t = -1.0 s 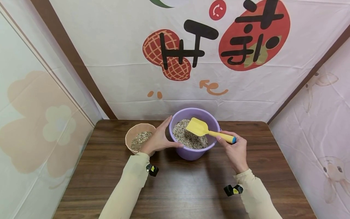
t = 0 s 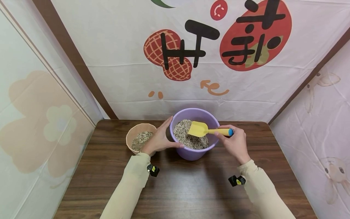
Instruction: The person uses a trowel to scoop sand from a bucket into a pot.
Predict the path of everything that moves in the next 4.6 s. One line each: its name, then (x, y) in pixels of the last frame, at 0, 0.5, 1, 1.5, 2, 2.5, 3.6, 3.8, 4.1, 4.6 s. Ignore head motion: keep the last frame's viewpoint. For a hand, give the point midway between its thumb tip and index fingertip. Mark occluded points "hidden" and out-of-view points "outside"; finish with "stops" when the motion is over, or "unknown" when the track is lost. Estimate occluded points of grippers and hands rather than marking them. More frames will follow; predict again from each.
yellow toy trowel with blue-tipped handle: (209, 131) (210, 127) (211, 127) (208, 129) (206, 130) (208, 129) (203, 131) (202, 131) (200, 131) (198, 130)
right hand: (209, 130) (210, 125) (211, 124) (208, 126) (206, 126) (208, 126) (204, 127) (202, 127) stops

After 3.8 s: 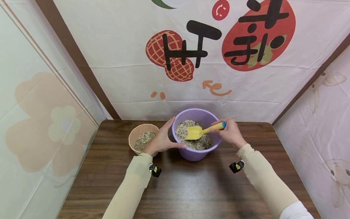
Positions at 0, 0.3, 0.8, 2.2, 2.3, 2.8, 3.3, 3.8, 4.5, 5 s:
yellow toy trowel with blue-tipped handle: (204, 131) (202, 132) (200, 130) (213, 130) (213, 130) (214, 130) (215, 132) (214, 132) (214, 132) (196, 130)
left hand: (173, 130) (173, 130) (173, 130) (173, 130) (173, 130) (171, 129) (150, 126) (134, 133) (132, 139) (132, 139)
right hand: (204, 128) (201, 128) (202, 128) (217, 130) (218, 130) (219, 130) (220, 131) (220, 132) (218, 132) (201, 129)

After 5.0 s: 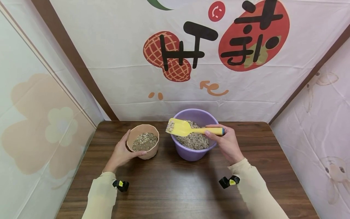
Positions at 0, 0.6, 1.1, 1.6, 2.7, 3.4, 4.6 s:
yellow toy trowel with blue-tipped handle: (194, 130) (167, 130) (155, 130) (150, 132) (158, 134) (162, 134) (178, 126)
right hand: (198, 129) (170, 127) (155, 126) (149, 128) (155, 131) (159, 131) (178, 124)

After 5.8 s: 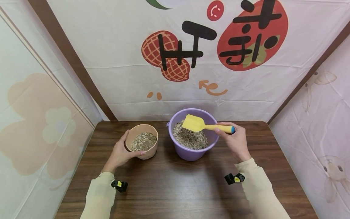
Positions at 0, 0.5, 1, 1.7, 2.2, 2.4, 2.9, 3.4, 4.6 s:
yellow toy trowel with blue-tipped handle: (207, 127) (212, 128) (214, 129) (213, 130) (212, 130) (212, 130) (212, 130) (211, 132) (209, 135)
right hand: (209, 126) (215, 127) (217, 128) (216, 129) (216, 129) (215, 129) (215, 130) (214, 130) (209, 131)

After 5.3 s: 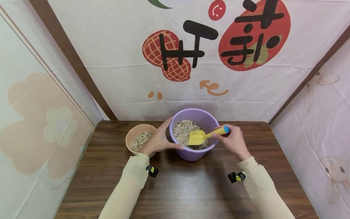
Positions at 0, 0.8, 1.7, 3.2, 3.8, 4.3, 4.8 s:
yellow toy trowel with blue-tipped handle: (208, 136) (203, 136) (198, 133) (210, 124) stops
right hand: (206, 132) (201, 132) (200, 129) (216, 122) stops

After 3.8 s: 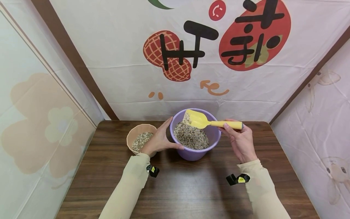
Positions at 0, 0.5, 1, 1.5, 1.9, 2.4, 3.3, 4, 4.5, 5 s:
yellow toy trowel with blue-tipped handle: (211, 123) (210, 124) (211, 125) (210, 125) (210, 125) (208, 126) (176, 128) (160, 129) stops
left hand: (172, 130) (163, 130) (143, 129) (127, 131) (127, 138) (128, 141) unknown
right hand: (217, 122) (215, 122) (217, 123) (217, 124) (216, 124) (213, 124) (180, 125) (161, 124) (157, 124) (158, 126)

